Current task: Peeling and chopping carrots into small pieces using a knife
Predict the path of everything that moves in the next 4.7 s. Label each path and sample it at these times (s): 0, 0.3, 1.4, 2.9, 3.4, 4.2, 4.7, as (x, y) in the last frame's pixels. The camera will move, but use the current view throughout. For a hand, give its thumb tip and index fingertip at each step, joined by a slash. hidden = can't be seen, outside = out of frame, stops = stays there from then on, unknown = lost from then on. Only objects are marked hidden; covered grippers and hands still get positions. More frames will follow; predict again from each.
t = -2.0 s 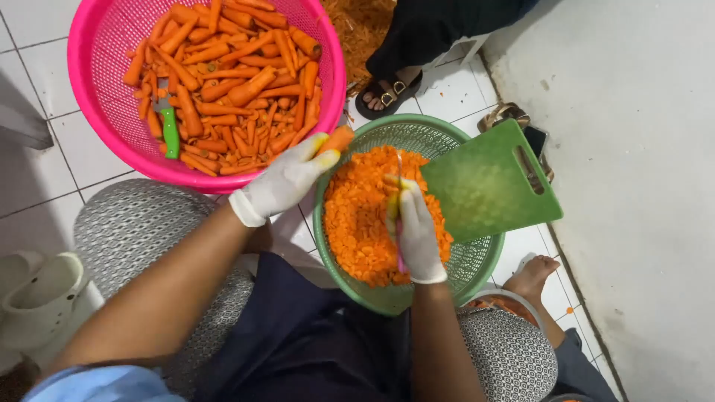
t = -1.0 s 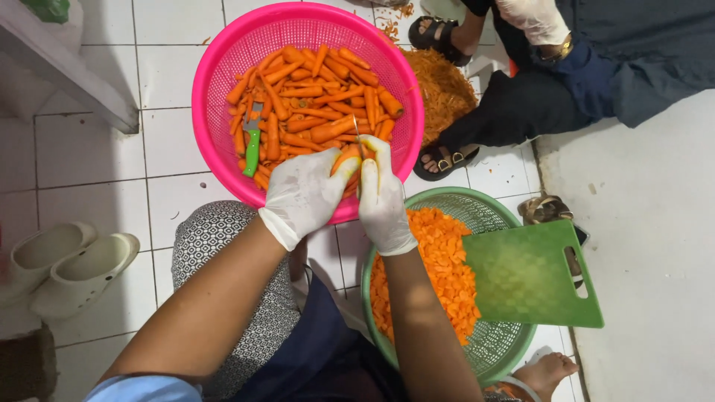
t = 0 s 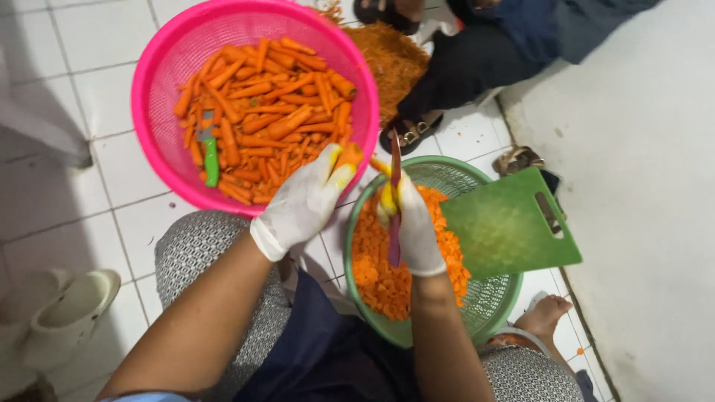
paring knife with pink handle: (395, 190) (443, 240) (318, 142) (451, 235) (458, 248) (444, 238) (445, 237)
peeled carrot: (347, 159) (403, 203) (318, 156) (423, 221) (436, 241) (431, 244) (432, 255)
left hand: (360, 172)/(349, 152) (405, 206)/(399, 186) (328, 157)/(319, 145) (431, 228)/(426, 215) (447, 246)/(438, 238) (440, 251)/(428, 240) (438, 264)/(433, 251)
right hand: (402, 172)/(373, 156) (452, 235)/(424, 212) (338, 157)/(323, 125) (463, 252)/(456, 214) (464, 264)/(468, 229) (453, 252)/(443, 234) (452, 254)/(443, 245)

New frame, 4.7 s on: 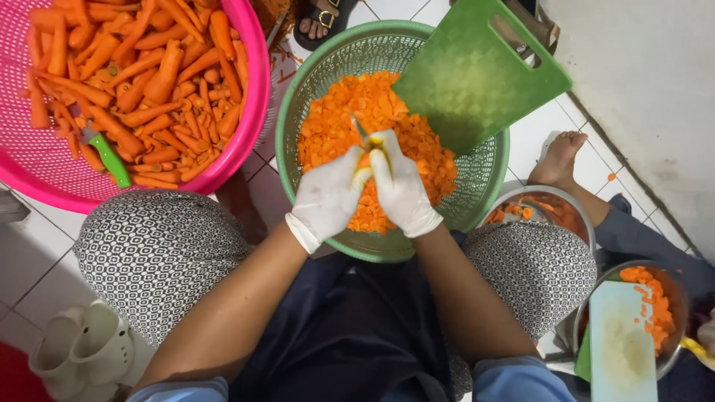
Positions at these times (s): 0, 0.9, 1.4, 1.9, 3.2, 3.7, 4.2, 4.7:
paring knife with pink handle: (363, 135) (359, 149) (366, 133) (360, 137) (353, 147) (366, 129) (358, 133) (359, 139)
peeled carrot: (363, 162) (349, 152) (366, 167) (357, 157) (344, 150) (363, 161) (358, 155) (354, 151)
left hand: (370, 170)/(365, 155) (358, 155)/(353, 149) (371, 175)/(366, 161) (362, 160)/(358, 148) (354, 149)/(355, 139) (367, 167)/(366, 157) (359, 158)/(358, 147) (360, 153)/(361, 145)
right hand: (377, 153)/(366, 146) (369, 163)/(360, 122) (378, 150)/(373, 147) (373, 150)/(363, 138) (368, 162)/(364, 122) (373, 146)/(370, 138) (371, 149)/(365, 138) (372, 154)/(364, 133)

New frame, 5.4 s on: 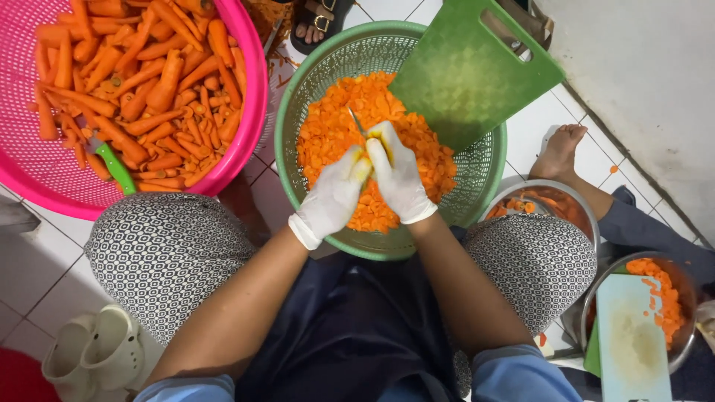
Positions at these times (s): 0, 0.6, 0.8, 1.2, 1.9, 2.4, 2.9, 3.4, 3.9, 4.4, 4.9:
paring knife with pink handle: (360, 127) (349, 142) (359, 128) (351, 134) (356, 131) (352, 132) (346, 144) (359, 125) (350, 133) (389, 120) (400, 115)
peeled carrot: (362, 156) (344, 150) (360, 157) (356, 155) (358, 154) (360, 160) (340, 151) (363, 160) (355, 155) (348, 143) (348, 139)
left hand: (368, 161)/(369, 153) (353, 149)/(355, 141) (366, 162)/(364, 152) (362, 163)/(357, 147) (362, 161)/(358, 147) (366, 166)/(357, 149) (346, 150)/(351, 147) (366, 169)/(361, 153) (358, 163)/(356, 141) (355, 151)/(345, 141) (349, 148)/(344, 135)
right hand: (372, 143)/(366, 141) (360, 157)/(353, 124) (371, 145)/(365, 131) (366, 151)/(360, 138) (368, 144)/(364, 139) (362, 147)/(362, 142) (356, 159)/(354, 119) (369, 141)/(364, 135) (361, 151)/(359, 132) (389, 131)/(394, 127) (419, 131)/(413, 115)

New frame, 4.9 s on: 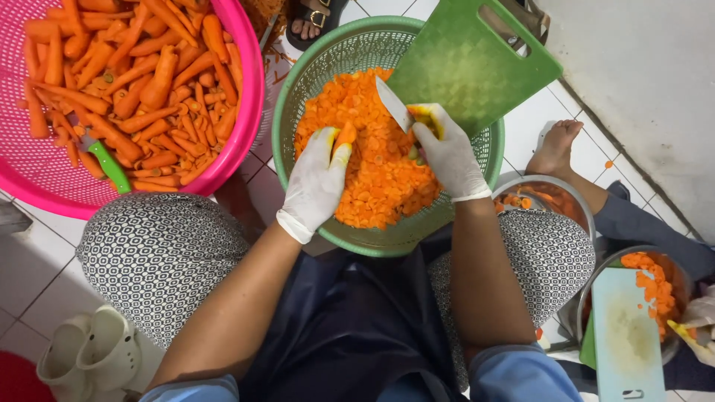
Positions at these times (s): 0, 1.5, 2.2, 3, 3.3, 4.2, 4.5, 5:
paring knife with pink handle: (398, 112) (346, 140) (346, 134) (344, 126) (357, 133) (342, 132) stops
left hand: (347, 145)/(341, 133) (345, 129)/(343, 118) (345, 141)/(339, 126) (353, 146)/(351, 138) (348, 144)/(343, 130) (349, 139)/(346, 124) (348, 144)/(348, 132) (347, 149)/(355, 151)
right hand: (417, 128)/(411, 112) (365, 156)/(353, 113) (360, 151)/(351, 128) (366, 146)/(361, 139) (380, 137)/(372, 131) (359, 149)/(347, 115) (362, 150)/(352, 128) (362, 149)/(356, 138)

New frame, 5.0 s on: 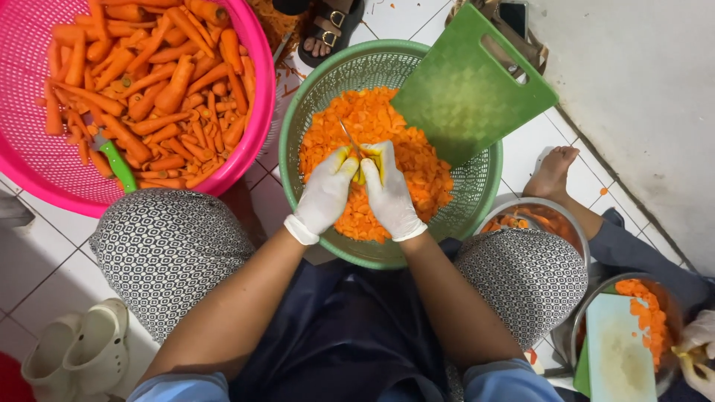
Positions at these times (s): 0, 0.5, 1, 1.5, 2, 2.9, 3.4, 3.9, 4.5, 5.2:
paring knife with pink handle: (351, 141) (364, 137) (360, 143) (353, 150) (353, 152) (372, 136) (355, 151) (373, 136) (371, 135) (355, 145)
peeled carrot: (354, 156) (359, 156) (351, 152) (348, 159) (348, 161) (370, 169) (347, 161) (371, 172) (372, 172) (358, 167)
left hand: (354, 159)/(361, 163) (361, 158)/(361, 157) (352, 156)/(353, 152) (356, 160)/(364, 155) (358, 159)/(365, 158) (373, 177)/(371, 169) (358, 156)/(363, 151) (375, 179)/(372, 169) (374, 182)/(368, 173) (363, 176)/(358, 158)
right hand: (368, 160)/(363, 149) (382, 150)/(377, 144) (369, 163)/(372, 133) (363, 169)/(363, 131) (367, 168)/(364, 134) (382, 154)/(381, 148) (368, 165)/(368, 116) (382, 155)/(381, 148) (379, 154)/(379, 147) (367, 163)/(372, 142)

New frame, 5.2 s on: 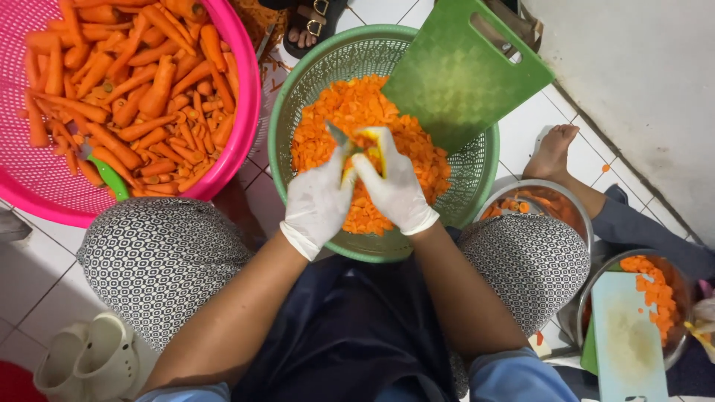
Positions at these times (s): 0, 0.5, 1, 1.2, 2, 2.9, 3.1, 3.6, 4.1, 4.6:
paring knife with pink handle: (343, 140) (356, 127) (347, 134) (340, 141) (339, 148) (356, 130) (341, 149) (349, 133) (337, 150) (343, 143)
peeled carrot: (349, 162) (362, 167) (357, 168) (345, 163) (340, 164) (358, 160) (338, 161) (355, 163) (340, 164) (352, 166)
left hand: (355, 171)/(349, 152) (366, 180)/(357, 170) (360, 179)/(351, 165) (353, 166)/(343, 153) (347, 164)/(344, 155) (356, 166)/(357, 157) (344, 158)/(347, 153) (362, 171)/(361, 161) (345, 163)/(349, 158) (362, 169)/(361, 156)
right hand: (357, 157)/(360, 136) (366, 149)/(368, 142) (357, 151)/(360, 140) (353, 159)/(356, 138) (351, 162)/(348, 118) (368, 145)/(366, 141) (354, 165)/(352, 121) (360, 153)/(362, 150) (349, 165)/(348, 125) (355, 161)/(362, 149)

